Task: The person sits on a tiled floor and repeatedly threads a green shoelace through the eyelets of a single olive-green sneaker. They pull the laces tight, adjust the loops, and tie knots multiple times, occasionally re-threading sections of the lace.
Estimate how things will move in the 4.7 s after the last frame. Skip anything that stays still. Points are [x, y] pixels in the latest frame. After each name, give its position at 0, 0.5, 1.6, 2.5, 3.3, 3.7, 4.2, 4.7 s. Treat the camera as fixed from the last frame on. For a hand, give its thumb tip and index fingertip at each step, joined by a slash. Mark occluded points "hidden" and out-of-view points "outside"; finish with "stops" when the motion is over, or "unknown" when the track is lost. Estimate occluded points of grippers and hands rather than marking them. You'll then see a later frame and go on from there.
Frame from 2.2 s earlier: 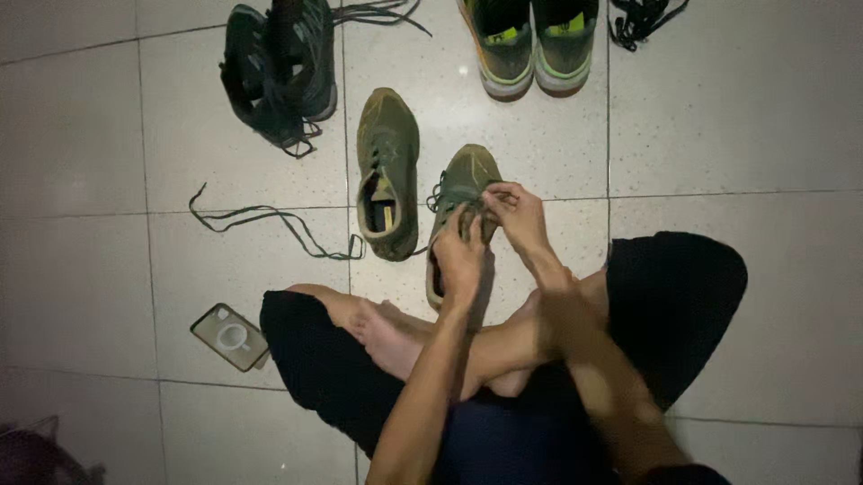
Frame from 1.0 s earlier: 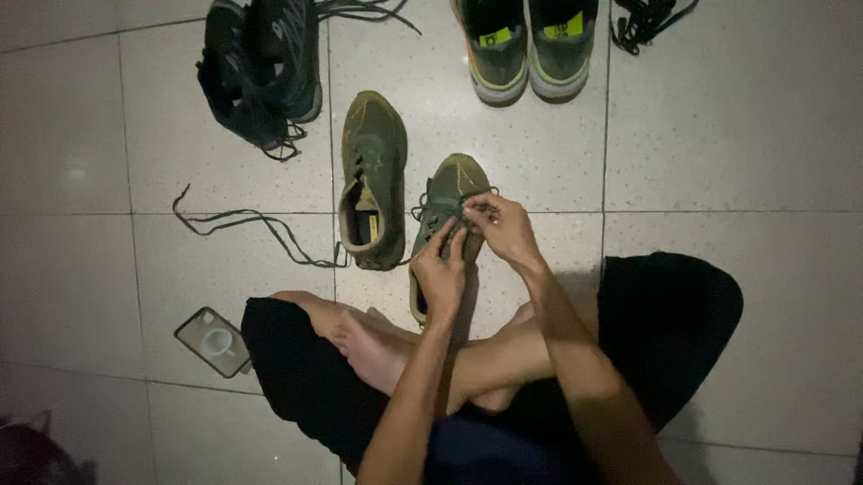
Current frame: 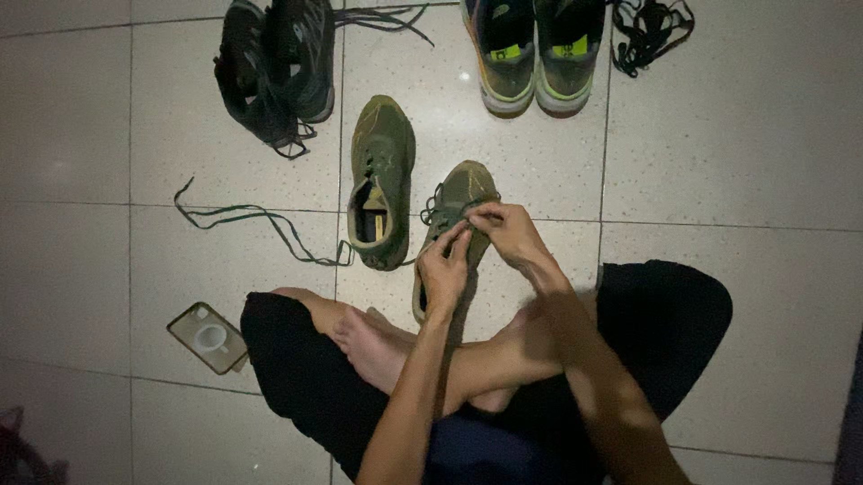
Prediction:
olive-green sneaker: [453, 226] [454, 227] [454, 230] [455, 242] [442, 254] stops
green shoelace: [452, 216] [452, 215] [451, 218] [437, 243] [360, 415] [352, 451] [467, 324] [454, 236]
left hand: [466, 234]/[463, 224] [465, 235]/[455, 221] [463, 236]/[453, 225] [450, 274]/[444, 266] outside outside [408, 307]/[414, 274] [432, 228]/[424, 209]
right hand: [472, 219]/[469, 216] [476, 223]/[473, 216] [473, 226]/[467, 222] [470, 255]/[486, 238] [466, 265]/[467, 246] [451, 258]/[458, 239] [566, 402]/[550, 383] [506, 285]/[536, 256]

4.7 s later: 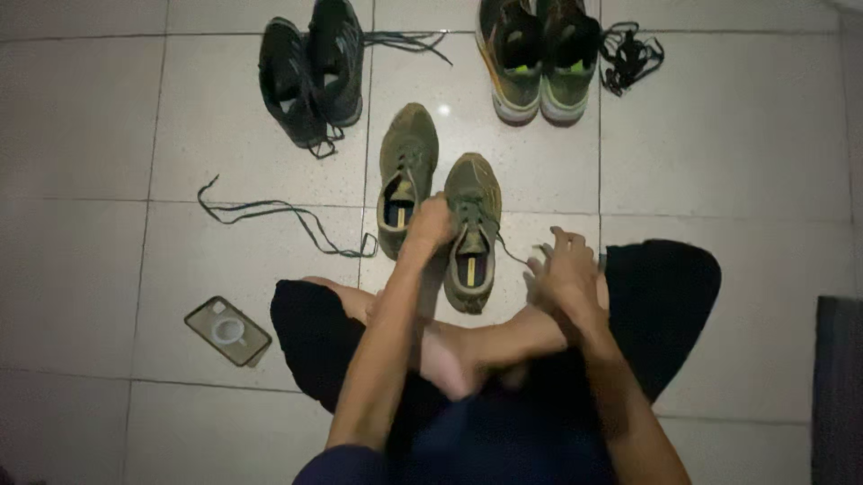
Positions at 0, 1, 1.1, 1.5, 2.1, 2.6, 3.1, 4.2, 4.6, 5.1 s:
olive-green sneaker: [472, 232] [525, 204] [510, 209] [479, 235] [476, 237] [468, 226] [472, 229] [470, 228] [474, 221] [476, 224]
green shoelace: [475, 220] [458, 231] [443, 233] [454, 200] [477, 201] [466, 204] stops
left hand: [449, 218]/[441, 202] [304, 337]/[307, 356] [284, 352]/[290, 370] [348, 175]/[359, 156] [478, 142]/[475, 142] [469, 217]/[449, 211] [460, 225]/[453, 214] [457, 225]/[455, 218] [454, 238]/[451, 218] [460, 243]/[451, 221]
right hand: [530, 255]/[555, 228] [554, 213]/[554, 198] [539, 220]/[539, 204] [493, 245]/[508, 219] [479, 156]/[473, 151] [470, 190]/[467, 182] [470, 199]/[472, 190] [471, 203]/[470, 193] [481, 209]/[487, 193] [487, 216]/[490, 195]

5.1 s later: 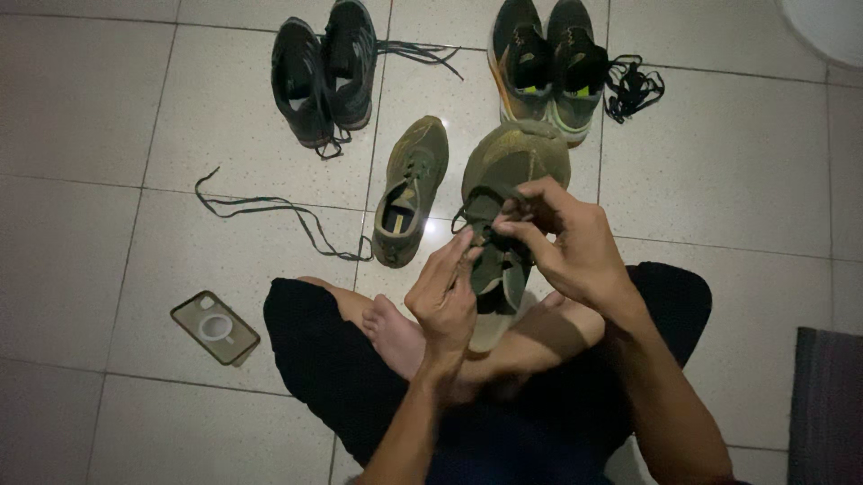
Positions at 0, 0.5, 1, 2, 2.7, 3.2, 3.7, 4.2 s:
olive-green sneaker: [503, 232] [516, 234] [515, 228] [527, 236] [478, 227] [483, 224] [477, 230] [485, 223]
green shoelace: [488, 216] [489, 215] [485, 215] [487, 223] [462, 214] [461, 221] [410, 260] [439, 225]
left hand: [474, 251]/[468, 229] [471, 252]/[469, 230] [476, 251]/[469, 231] [476, 246]/[472, 226] [462, 215]/[456, 211] [418, 279]/[410, 266] [232, 431]/[250, 387] [129, 295]/[136, 297]
right hand: [504, 226]/[507, 206] [507, 231]/[509, 208] [501, 230]/[506, 215] [500, 248]/[507, 202] [499, 239]/[500, 217] [495, 243]/[502, 212] [493, 235]/[501, 214] [510, 231]/[514, 227]

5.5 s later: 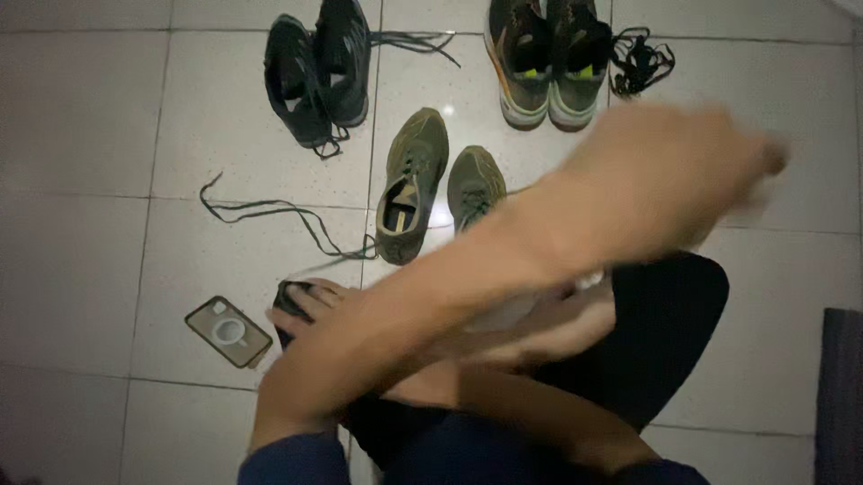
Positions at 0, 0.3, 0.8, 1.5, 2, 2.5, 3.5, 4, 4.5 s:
olive-green sneaker: [476, 195] [476, 195] [476, 195] [476, 195] [476, 195] [476, 195] [476, 195] [468, 212] [464, 216]
green shoelace: [473, 206] [512, 211] [473, 203] [548, 191] [525, 209] [525, 211] [493, 227] [479, 204] [468, 213]
left hand: [771, 168]/[781, 137] [499, 148]/[498, 129] [449, 203]/[444, 200] [477, 292]/[479, 280] [553, 269]/[547, 245] [495, 282]/[502, 277] [493, 264]/[489, 253] [477, 213]/[475, 209] [469, 235]/[469, 227]
right hand: [434, 283]/[426, 274] [486, 222]/[483, 213] [511, 207]/[509, 204] [587, 161]/[585, 156] [562, 212]/[557, 204] [562, 216]/[561, 209] [513, 267]/[503, 255] [504, 201]/[503, 195] [484, 208]/[482, 203]

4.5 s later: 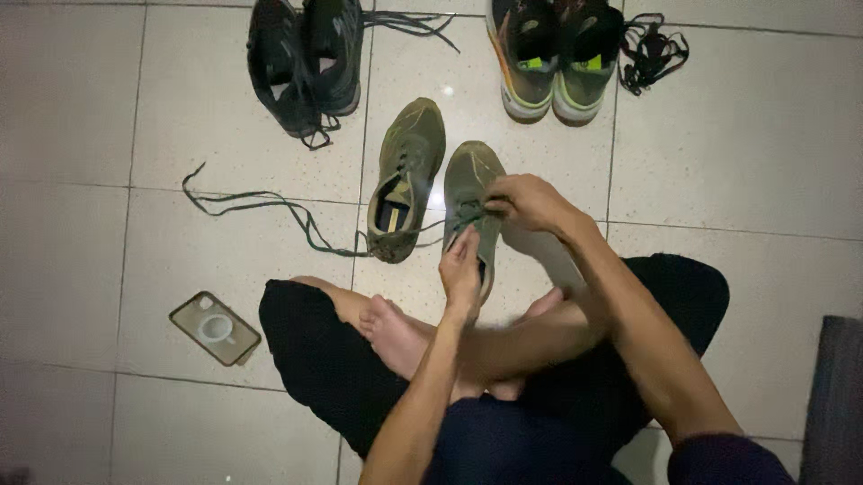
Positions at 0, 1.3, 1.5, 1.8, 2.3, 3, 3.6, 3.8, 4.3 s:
green shoelace: [475, 212] [473, 225] [474, 227] [471, 224] [479, 217] [476, 286] [523, 221] [511, 221] [496, 219]
left hand: [475, 234]/[474, 225] [478, 249]/[480, 237] [482, 251]/[482, 238] [476, 242]/[476, 235] [481, 223]/[477, 225] [415, 479]/[421, 466] [458, 228]/[451, 200] [428, 244]/[424, 236] [348, 294]/[357, 304]
right hand: [491, 207]/[489, 202] [493, 223]/[492, 219] [495, 234]/[484, 224] [501, 238]/[477, 221] [490, 247]/[496, 229] [504, 231]/[511, 219] [652, 255]/[644, 241] [627, 249]/[661, 221] [431, 306]/[423, 269]

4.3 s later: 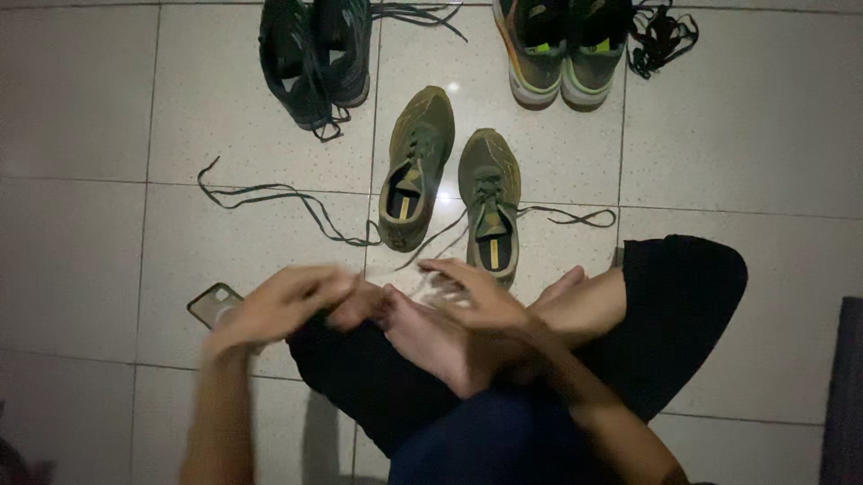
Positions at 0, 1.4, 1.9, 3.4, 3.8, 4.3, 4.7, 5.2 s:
green shoelace: [496, 206] [474, 181] [477, 181] [470, 181] [470, 180] [471, 179] [469, 181] [481, 189]
left hand: [351, 285]/[360, 295] [486, 170]/[474, 163] [473, 210]/[464, 193] [467, 206]/[461, 193] [467, 204]/[462, 189] [466, 202]/[458, 188] [468, 199]/[458, 195] [469, 198]/[461, 202]
right hand: [435, 296]/[426, 260] [490, 183]/[485, 174] [482, 180]/[488, 177] [473, 181]/[480, 186] [471, 181]/[478, 184] [469, 188]/[471, 187] [479, 197]/[471, 186] [498, 218]/[490, 188]

